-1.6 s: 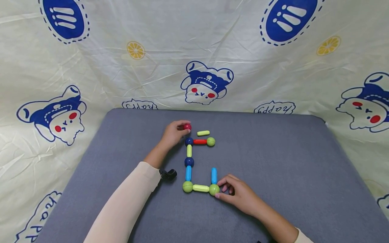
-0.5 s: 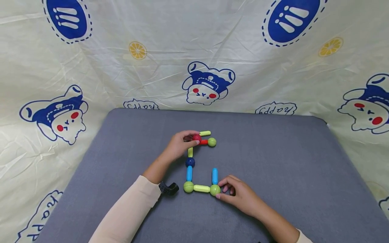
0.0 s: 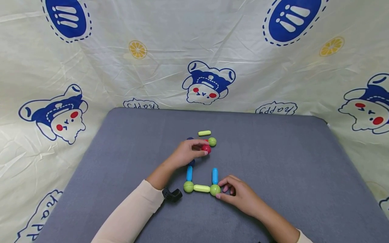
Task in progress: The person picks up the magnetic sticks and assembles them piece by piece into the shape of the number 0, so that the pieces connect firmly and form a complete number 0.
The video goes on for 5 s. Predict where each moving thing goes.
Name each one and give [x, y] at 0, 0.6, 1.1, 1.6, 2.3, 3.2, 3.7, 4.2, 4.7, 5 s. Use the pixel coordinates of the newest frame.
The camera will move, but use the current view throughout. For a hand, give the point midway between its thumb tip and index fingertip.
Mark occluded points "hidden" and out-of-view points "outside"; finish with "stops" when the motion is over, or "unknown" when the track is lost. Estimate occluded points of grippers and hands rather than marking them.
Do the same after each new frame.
red magnetic ball: [206, 149] [213, 158] [214, 162] stops
left hand: [215, 148] [221, 156] [222, 160] [222, 162] [216, 147] [210, 130] [209, 131] [211, 133] [209, 130] [210, 129]

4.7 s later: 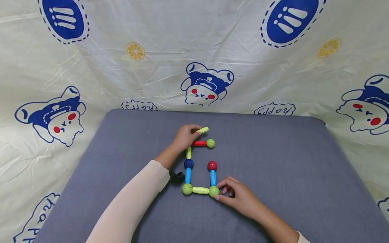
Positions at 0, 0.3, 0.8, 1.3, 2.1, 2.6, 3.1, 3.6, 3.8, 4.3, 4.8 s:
lime green magnetic stick: [202, 130] [203, 130] [204, 135] [205, 143] [210, 151] [211, 153] stops
left hand: [208, 131] [209, 131] [210, 136] [212, 141] [218, 148] [219, 151] [219, 154] [216, 143] [217, 143] [218, 147] [218, 147]

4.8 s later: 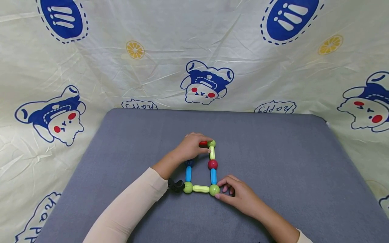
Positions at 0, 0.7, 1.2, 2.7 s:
left hand: [218, 145] [209, 143] [202, 157] [200, 161]
right hand: [222, 190] [223, 188] [224, 173] [218, 144]

